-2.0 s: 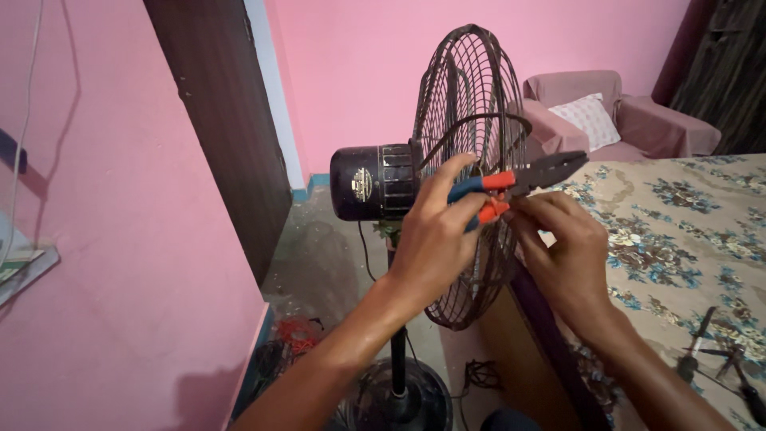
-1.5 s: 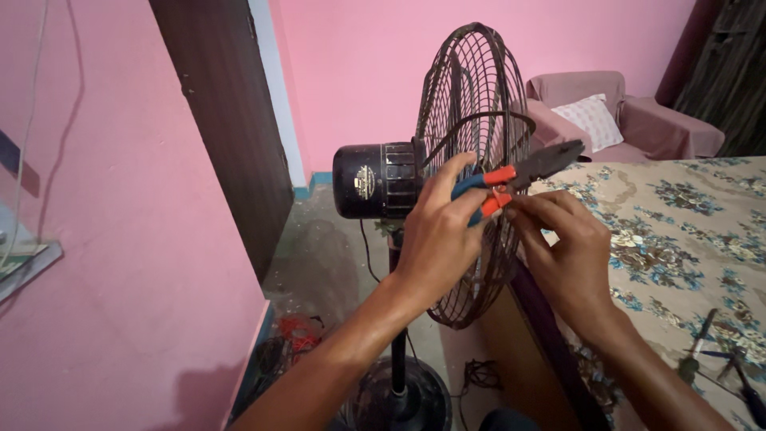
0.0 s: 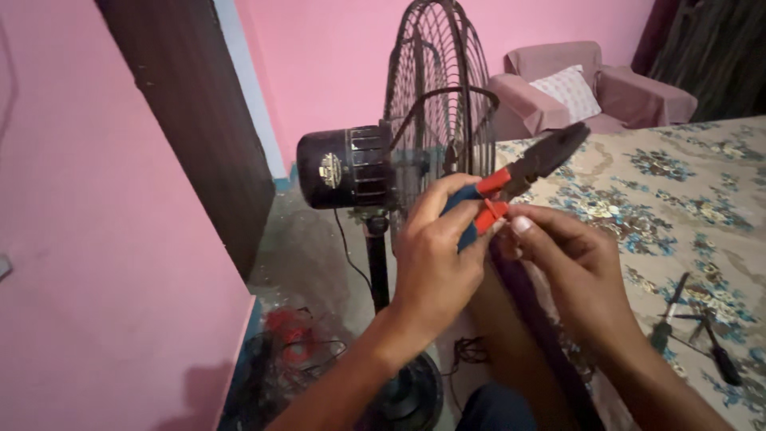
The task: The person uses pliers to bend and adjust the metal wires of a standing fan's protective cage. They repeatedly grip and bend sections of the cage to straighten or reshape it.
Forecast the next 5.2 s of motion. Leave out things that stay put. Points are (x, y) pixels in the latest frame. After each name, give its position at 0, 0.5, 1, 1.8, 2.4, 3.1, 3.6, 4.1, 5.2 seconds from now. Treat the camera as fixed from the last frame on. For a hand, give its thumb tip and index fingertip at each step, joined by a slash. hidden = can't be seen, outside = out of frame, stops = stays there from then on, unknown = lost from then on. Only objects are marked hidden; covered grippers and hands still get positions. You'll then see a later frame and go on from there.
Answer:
pliers with red and blue handles: (509, 188) (672, 290) (704, 314) (679, 317) (470, 251) (464, 185) (460, 185) (515, 215) (666, 318)
left hand: (497, 224)/(490, 201) (616, 313)/(639, 292) (700, 344)/(701, 338) (681, 361)/(694, 346) (492, 251)/(493, 238) (478, 212)/(467, 193) (474, 215)/(464, 194) (527, 245)/(522, 224) (671, 349)/(659, 330)
right hand: (525, 230)/(510, 215) (646, 316)/(629, 317) outside (760, 347)/(761, 343) (558, 229)/(552, 213) (495, 204)/(496, 182) (490, 202)/(495, 191) (534, 242)/(537, 230) (735, 368)/(741, 355)

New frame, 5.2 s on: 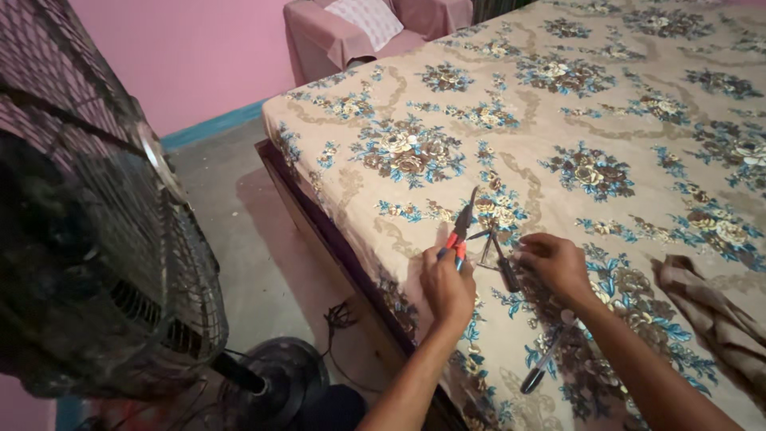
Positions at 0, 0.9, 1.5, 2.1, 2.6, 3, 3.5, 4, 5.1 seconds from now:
pliers with red and blue handles: (458, 237) (443, 231) (426, 211) (474, 244) (475, 238) (466, 255) (475, 257) (409, 220) outside
green-handled screwdriver: (464, 232) (464, 232) (437, 191) (429, 215) stops
left hand: (468, 266)/(456, 251) (447, 257)/(444, 244) (430, 239)/(424, 223) (472, 279)/(466, 256) (468, 266)/(466, 250) (468, 286)/(460, 269) (473, 287)/(469, 273) (420, 258)/(412, 227) outside
right hand: (520, 254)/(522, 239) (493, 255)/(494, 248) (468, 228)/(463, 221) (484, 278)/(498, 271) (496, 264)/(501, 256) (514, 381)/(511, 350) (501, 287)/(498, 263) (428, 247)/(430, 207) (70, 241)/(77, 155)

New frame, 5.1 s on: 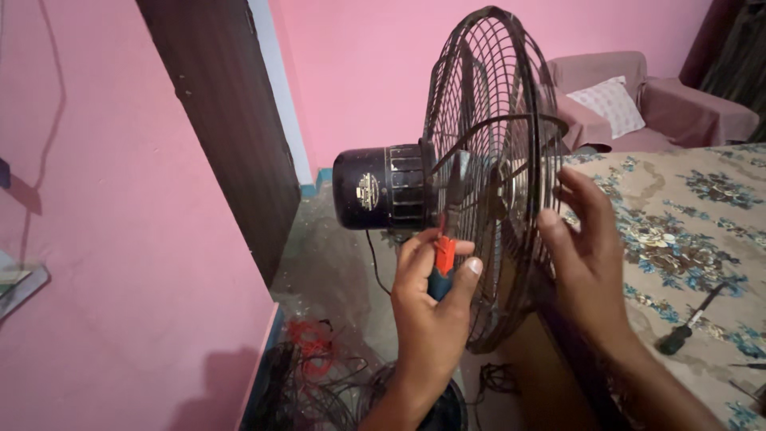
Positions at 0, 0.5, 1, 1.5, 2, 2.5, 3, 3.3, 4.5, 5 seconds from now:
pliers with red and blue handles: (448, 233) (454, 248) (454, 254) (440, 277) (405, 351) (418, 332) (417, 327) (419, 327) (427, 357) (434, 368)
left hand: (474, 264)/(467, 248) (496, 276)/(465, 260) (491, 280)/(464, 264) (465, 297)/(455, 284) (427, 377)/(421, 365) (389, 358)/(409, 332) (390, 339)/(410, 328) (390, 345)/(410, 328) (437, 369)/(439, 366) (446, 382)/(443, 375)
right hand: (544, 217)/(566, 171) (532, 277)/(547, 237) (532, 287)/(538, 267) (554, 302)/(548, 285) (491, 335)/(482, 329) (478, 333)/(472, 329) (482, 332)/(475, 332) (488, 335)/(473, 331) stops

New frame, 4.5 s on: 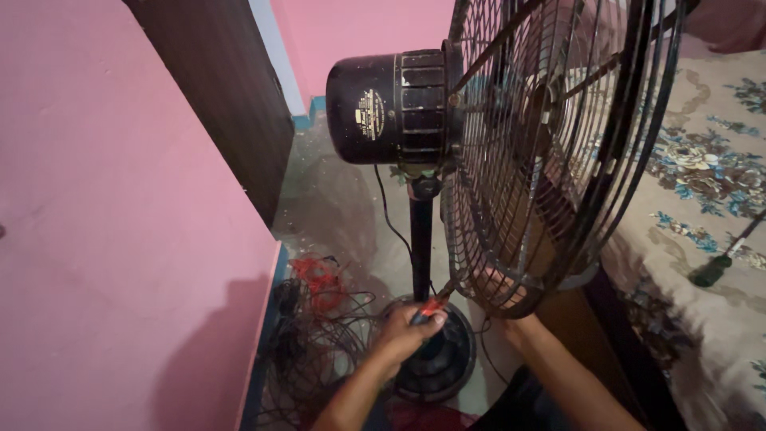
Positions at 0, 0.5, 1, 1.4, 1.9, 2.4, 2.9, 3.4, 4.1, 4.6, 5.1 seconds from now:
pliers with red and blue handles: (434, 304) (442, 314) (451, 313) (454, 313) (457, 311) (454, 311) (452, 314) (429, 310) (423, 279) (424, 271) (424, 270)
left hand: (446, 317)/(447, 313) (455, 329)/(452, 321) (466, 327)/(460, 323) (472, 331)/(459, 321) (476, 336)/(459, 322) (461, 321)/(452, 300) (469, 329)/(464, 319) (438, 327)/(430, 310) (405, 305)/(420, 276) (398, 289)/(419, 270) (404, 283)/(415, 266)
right hand: (500, 274)/(485, 270) (500, 279)/(481, 273) (497, 278)/(485, 272) (499, 280)/(486, 272) (492, 282)/(483, 274) (501, 272)/(486, 270) (500, 270)/(487, 267) (497, 276)/(485, 269) (483, 279)/(487, 266) (489, 278)/(490, 269) (494, 277)/(490, 271)

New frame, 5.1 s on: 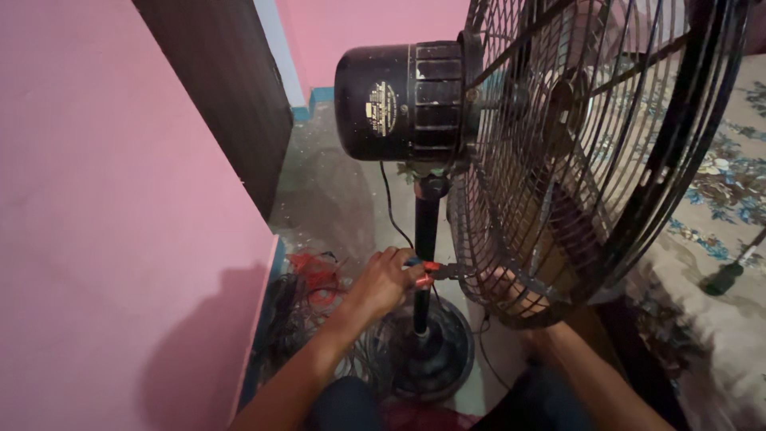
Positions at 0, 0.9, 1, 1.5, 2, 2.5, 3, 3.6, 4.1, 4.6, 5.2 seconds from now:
left hand: (410, 285)/(422, 268) (426, 302)/(421, 288) (420, 304)/(417, 288) (401, 287)/(421, 270) (403, 288)/(420, 271) (410, 280)/(416, 270) (423, 298)/(417, 290) (404, 280)/(417, 269) (404, 279)/(417, 265) (410, 283)/(419, 268) (427, 300)/(428, 296)
right hand: (502, 281)/(498, 276) (487, 272)/(499, 266) (486, 269)/(497, 265) (490, 271)/(493, 271) (489, 274)/(497, 271) (490, 272)/(495, 273) (492, 272)/(496, 267) (493, 262)/(495, 268) (490, 273)/(493, 270) (503, 276)/(495, 270) (502, 279)/(501, 274)

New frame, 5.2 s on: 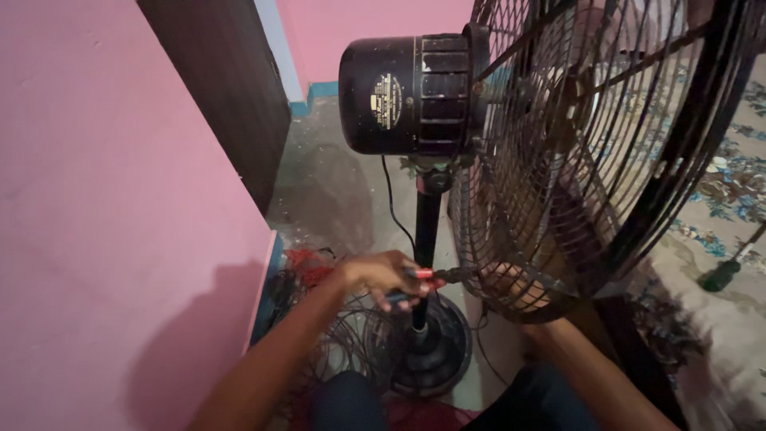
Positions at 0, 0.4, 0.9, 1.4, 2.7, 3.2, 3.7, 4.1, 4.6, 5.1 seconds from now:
pliers with red and blue handles: (432, 279) (427, 272) (430, 268) (429, 266) (428, 276) (432, 267) (431, 258) (430, 270) (425, 281) (432, 263)
left hand: (427, 292)/(428, 289) (420, 292)/(423, 274) (397, 290)/(420, 266) (408, 292)/(418, 268) (418, 297)/(424, 278) (414, 287)/(424, 269) (407, 261)/(426, 253) (431, 283)/(413, 294) (427, 300)/(423, 289) (406, 284)/(421, 261)

